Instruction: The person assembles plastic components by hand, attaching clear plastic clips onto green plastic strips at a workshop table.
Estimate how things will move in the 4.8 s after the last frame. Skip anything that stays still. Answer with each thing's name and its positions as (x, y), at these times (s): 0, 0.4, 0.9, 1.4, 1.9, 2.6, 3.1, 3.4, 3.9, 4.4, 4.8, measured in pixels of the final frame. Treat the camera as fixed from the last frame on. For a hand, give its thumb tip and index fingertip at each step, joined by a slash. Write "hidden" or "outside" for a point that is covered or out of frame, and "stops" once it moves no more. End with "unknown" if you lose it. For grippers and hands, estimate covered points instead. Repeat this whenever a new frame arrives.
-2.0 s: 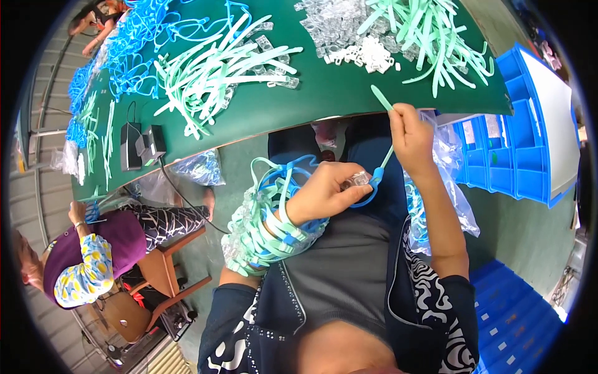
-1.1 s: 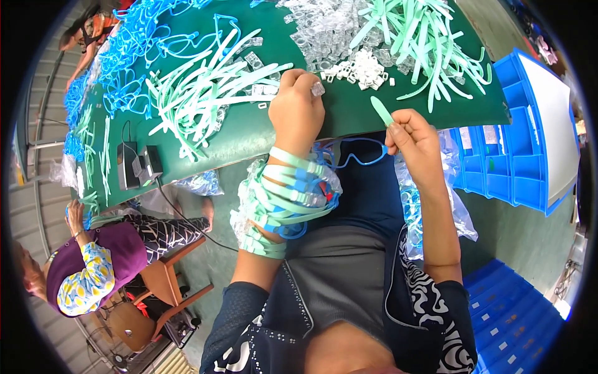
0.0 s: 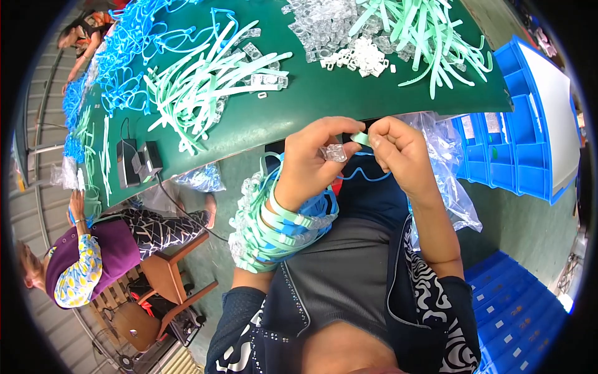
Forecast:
blue goggle frame: (359, 167) (361, 173) (358, 184) (358, 192) (347, 194) (345, 200) (339, 204) (337, 201) (338, 199) hidden hidden
mint green strap: (363, 139) (360, 148) (366, 153) (358, 160) (353, 174) (350, 174) (343, 175) (356, 174) (354, 179) (350, 190) (348, 191)
clear plastic buckle: (335, 152) (323, 149) (310, 151) (321, 159) (332, 167) (339, 172) (336, 176) (337, 171) (336, 178) (330, 202) (331, 202)
small white strap loop: (356, 137) (352, 146) (375, 156) hidden hidden hidden hidden hidden (343, 179) (345, 190) (341, 191)
bunch of blue goggle frames with green straps: (280, 217) (277, 220) (276, 224) (276, 231) (275, 231) (275, 232) (270, 233) (269, 234) (268, 229) stops
left hand: (353, 146)/(356, 129) (347, 144)/(348, 147) (338, 151)/(339, 152) (336, 161)/(342, 160) (319, 157)/(329, 160) (326, 164)/(335, 164) (322, 168)/(331, 168) (330, 171)/(333, 165) (332, 176)/(339, 172) (330, 190)/(327, 195) (327, 195)/(322, 196)
right hand: (372, 139)/(371, 143) (369, 153)/(372, 149) (368, 159)/(371, 148) (367, 170)/(362, 156) (352, 180)/(347, 168) (351, 174)/(344, 170) (350, 171)/(338, 169) (343, 174)/(346, 161) (345, 180)/(346, 169) (344, 196)/(344, 184) (341, 199)/(340, 185)

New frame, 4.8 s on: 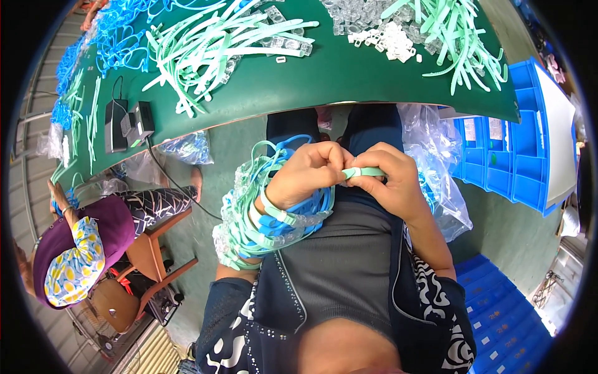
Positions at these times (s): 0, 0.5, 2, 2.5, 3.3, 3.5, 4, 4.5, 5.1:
blue goggle frame: hidden hidden (368, 159) (379, 152) (397, 186) (409, 201) hidden hidden hidden
mint green strap: (364, 172) (368, 174) (374, 165) (380, 175) (406, 208) (414, 188) hidden hidden hidden
clear plastic buckle: (345, 182) (346, 183) (339, 173) (349, 176) (386, 207) hidden hidden hidden hidden
small white strap loop: (357, 172) (357, 174) (368, 172) (373, 175) (402, 207) (415, 187) hidden hidden hidden
bunch of blue goggle frames with green straps: (271, 206) (273, 205) (277, 210) (281, 209) (300, 230) (305, 230) (337, 179) (409, 162) (447, 190)
left hand: (342, 174)/(336, 175) (349, 171)/(349, 171) (360, 174)/(355, 170) (370, 186)/(368, 171) (385, 203)/(386, 208) (398, 191)/(402, 197) (448, 157)/(449, 155) (496, 158)/(496, 158) (511, 176)/(513, 176)
right hand: (354, 180)/(356, 165) (354, 182)/(357, 166) (380, 169)/(386, 163) (392, 171)/(391, 176) (392, 217)/(401, 198) (409, 201)/(427, 186) (409, 199)/(438, 170) (376, 227)/(468, 204) (440, 215)/(491, 235)

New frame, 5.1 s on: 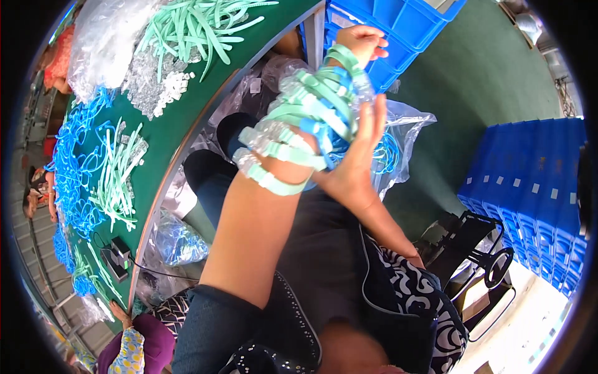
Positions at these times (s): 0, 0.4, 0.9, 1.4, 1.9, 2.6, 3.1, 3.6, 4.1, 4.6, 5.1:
bunch of blue goggle frames with green straps: (306, 120) (323, 132) (377, 162) (360, 166) (366, 163) (362, 144) hidden hidden hidden hidden hidden
clear plastic bag of goggle frames: (388, 145) (388, 145) (388, 145) (345, 114) (340, 112) (335, 112) (324, 108) (295, 107) (303, 118) stops
blue goggle frame: hidden hidden hidden hidden hidden hidden hidden (102, 134) (109, 129) (127, 105) (164, 169)
left hand: (378, 36)/(383, 33) (358, 62)/(360, 58) (383, 158)/(394, 149) (314, 110)/(310, 90) (286, 114)/(289, 122) (298, 114)/(301, 118) (313, 133)/(312, 136) (261, 136)/(254, 119) (109, 122)/(104, 129) (135, 135)/(137, 126) (149, 168)/(158, 162)
right hand: (304, 146)/(370, 102) (341, 134)/(375, 95) (396, 150)/(407, 128) (373, 162)/(372, 140) (371, 143)/(371, 135) (322, 116)/(330, 116) (294, 132)/(299, 115) (313, 130)/(312, 120) (278, 142)/(279, 138) (171, 109)/(167, 106) (177, 93)/(176, 92)

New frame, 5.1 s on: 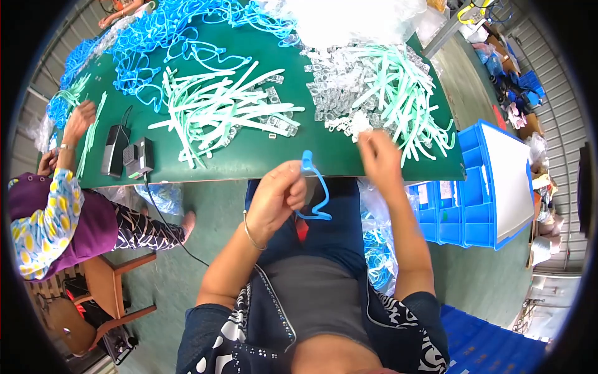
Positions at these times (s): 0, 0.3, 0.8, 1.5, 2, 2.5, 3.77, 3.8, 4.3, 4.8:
blue goggle frame: (314, 187) (325, 217) (319, 211) (319, 209) (307, 212) (326, 239) (338, 237) (339, 239) (350, 200) (354, 217)
mint green strap: hidden hidden (418, 100) (353, 253) (339, 254) (343, 278) (358, 197) (360, 204) (390, 181) (388, 179)
left hand: (294, 165)/(307, 170) (317, 199)/(325, 202) (311, 198)/(324, 198) (332, 220)/(340, 206) (319, 229)/(328, 215) (326, 252)/(331, 250) (341, 230)/(342, 233) (342, 231)/(343, 234) (375, 161)/(378, 151) (376, 174)/(380, 164)
right hand: (363, 141)/(361, 139) (368, 103)/(362, 94) (429, 99)/(431, 93) (343, 220)/(340, 219) (338, 224)/(330, 225) (344, 246)/(337, 249) (357, 197)/(353, 202) (356, 194)/(355, 198) (393, 182)/(382, 183) (394, 185)/(390, 190)

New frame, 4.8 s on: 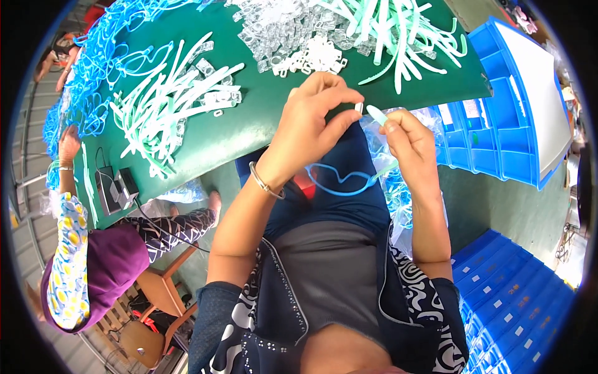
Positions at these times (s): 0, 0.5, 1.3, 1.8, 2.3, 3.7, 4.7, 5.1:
blue goggle frame: (341, 180) (321, 183) (287, 174) (292, 171) (293, 191) (291, 204) (272, 188) (272, 197)
mint green strap: (378, 117) (350, 144) (303, 146) (308, 143) (296, 156) (292, 185) (286, 204) (284, 207)
small white strap loop: (359, 108) (336, 140) (311, 147) (317, 143) hidden hidden hidden (278, 208)
clear plastic buckle: hidden hidden hidden (249, 110) (291, 176) (278, 185) (263, 225) (261, 216)
left hand: (356, 116)/(358, 101) (336, 147)/(338, 132) (258, 126)/(253, 129) (250, 114)/(245, 102) (268, 170)/(282, 161) (262, 177)/(279, 182) (260, 204)/(266, 208) (262, 210)/(271, 211)
right hand: (389, 123)/(385, 131) (356, 147)/(354, 155) (303, 151)/(304, 140) (309, 150)/(309, 137) (306, 169)/(298, 153) (293, 187)/(291, 178) (284, 210)/(280, 198) (281, 211)/(277, 200)

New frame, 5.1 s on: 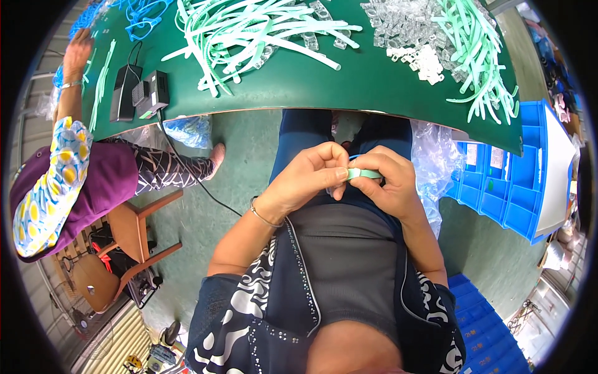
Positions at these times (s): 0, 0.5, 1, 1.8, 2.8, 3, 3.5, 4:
blue goggle frame: (353, 159) (349, 152) (356, 157) (351, 176) (304, 165) (307, 162) (305, 139) (328, 146)
mint green strap: (363, 174) (352, 164) (357, 166) (348, 158) (280, 173) (287, 176) (288, 163) (309, 170)
small white strap loop: (355, 173) (351, 164) (355, 166) (347, 157) hidden hidden hidden hidden
clear plastic buckle: (331, 175) (328, 165) (330, 169) (328, 153) (258, 142) (264, 144) (258, 137) (284, 144)
mint green strap with clear clip: hidden hidden hidden hidden hidden (266, 40) (332, 145) (341, 158)
left hand: (343, 167)/(345, 173) (347, 169)/(346, 166) (352, 174)/(347, 159) (316, 145)/(325, 151) (281, 145)/(298, 129) (290, 144)/(309, 133) (281, 125)/(296, 118) (309, 132)/(325, 136)
right hand: (353, 178)/(356, 165) (356, 166)/(360, 160) (370, 161)/(368, 162) (362, 160)/(363, 157) (281, 50)/(284, 39) (270, 40)/(273, 30) (341, 165)/(337, 150) (352, 174)/(337, 176)

